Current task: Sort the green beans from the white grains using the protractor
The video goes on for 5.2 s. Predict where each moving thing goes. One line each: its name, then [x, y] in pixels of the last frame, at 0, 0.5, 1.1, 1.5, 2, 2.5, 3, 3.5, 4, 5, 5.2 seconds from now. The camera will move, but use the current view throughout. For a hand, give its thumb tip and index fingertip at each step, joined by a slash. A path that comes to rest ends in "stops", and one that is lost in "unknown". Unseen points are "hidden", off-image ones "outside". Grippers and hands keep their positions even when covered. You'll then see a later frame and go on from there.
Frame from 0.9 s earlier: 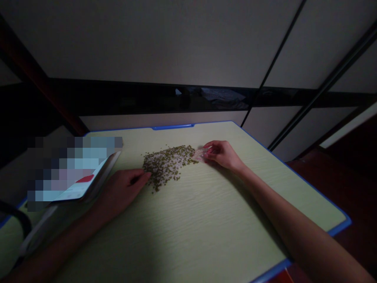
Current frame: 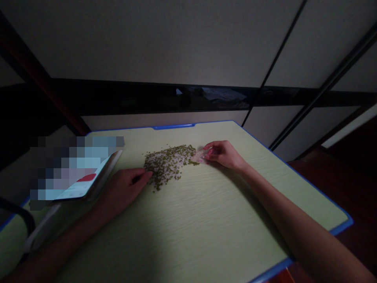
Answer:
clear pink plastic protractor: [202, 156] [201, 156] [201, 156] [200, 157] [199, 157] [199, 160] [199, 161] [195, 165] [192, 165] [192, 170] [191, 171]
small bunch of green beans: hidden [194, 163] [194, 164] [193, 164] [193, 165] [193, 167] [193, 170] [191, 173] [190, 175] [188, 180] [189, 182]
right hand: [206, 158]/[202, 152] [204, 157]/[201, 151] [204, 157]/[200, 151] [204, 158]/[200, 152] [203, 158]/[199, 153] [203, 160]/[199, 155] [202, 163]/[199, 158] [199, 166]/[197, 160] [196, 166]/[190, 161] [193, 170]/[186, 166] [191, 172]/[184, 167]

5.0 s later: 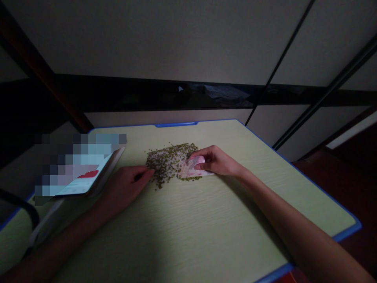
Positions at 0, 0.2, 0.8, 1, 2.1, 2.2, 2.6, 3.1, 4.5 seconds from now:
clear pink plastic protractor: [194, 168] [193, 169] [187, 178] [184, 183] [205, 164] [215, 164] [219, 169] [221, 178] [210, 203]
small bunch of green beans: [190, 178] [190, 180] [191, 188] [191, 193] [194, 205] [194, 205] [194, 205] [194, 205] [192, 208]
right hand: [195, 169]/[188, 164] [194, 170]/[186, 166] [188, 179]/[181, 174] [183, 185]/[176, 179] [202, 165]/[200, 158] [214, 164]/[212, 156] [219, 169]/[221, 165] [217, 177]/[230, 175] [206, 202]/[224, 195]

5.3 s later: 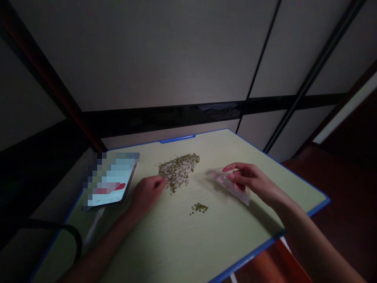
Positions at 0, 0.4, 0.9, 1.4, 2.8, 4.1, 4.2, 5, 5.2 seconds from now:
clear pink plastic protractor: [232, 186] [220, 189] [209, 192] [197, 204] [189, 230] [188, 250] [188, 252] [190, 271] [191, 271]
small bunch of green beans: [199, 208] [199, 208] [199, 208] [198, 217] [189, 254] [191, 275] [192, 277] outside outside
right hand: [226, 176]/[224, 174] [223, 190]/[221, 182] [212, 195]/[210, 186] [202, 203]/[196, 192] [194, 230]/[195, 221] unknown

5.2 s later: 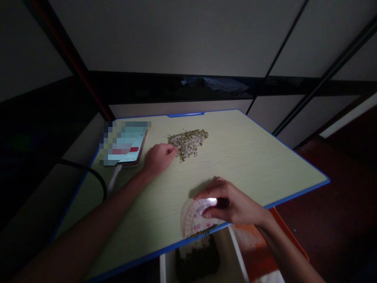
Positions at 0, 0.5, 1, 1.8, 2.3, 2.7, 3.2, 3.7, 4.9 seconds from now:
clear pink plastic protractor: [197, 217] [197, 217] [198, 217] [198, 217] [197, 218] [199, 222] [210, 191] [215, 114] [211, 128]
right hand: [202, 220]/[194, 204] [202, 221]/[192, 205] [201, 221]/[193, 205] [201, 221]/[195, 207] [202, 224]/[195, 208] [203, 231]/[196, 212] [213, 187]/[202, 178] [219, 115]/[220, 117] [216, 125]/[217, 129]

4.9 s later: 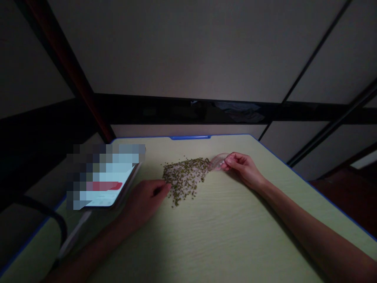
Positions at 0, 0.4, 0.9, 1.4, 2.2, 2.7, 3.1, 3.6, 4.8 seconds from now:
clear pink plastic protractor: [219, 162] [220, 164] [217, 167] [216, 169] [215, 172] [214, 173] [211, 174] stops
right hand: [226, 160]/[227, 163] [224, 163]/[227, 166] [222, 166]/[223, 169] [220, 170]/[222, 171] [220, 172]/[222, 174] [219, 173]/[220, 175] [217, 174]/[218, 176] stops

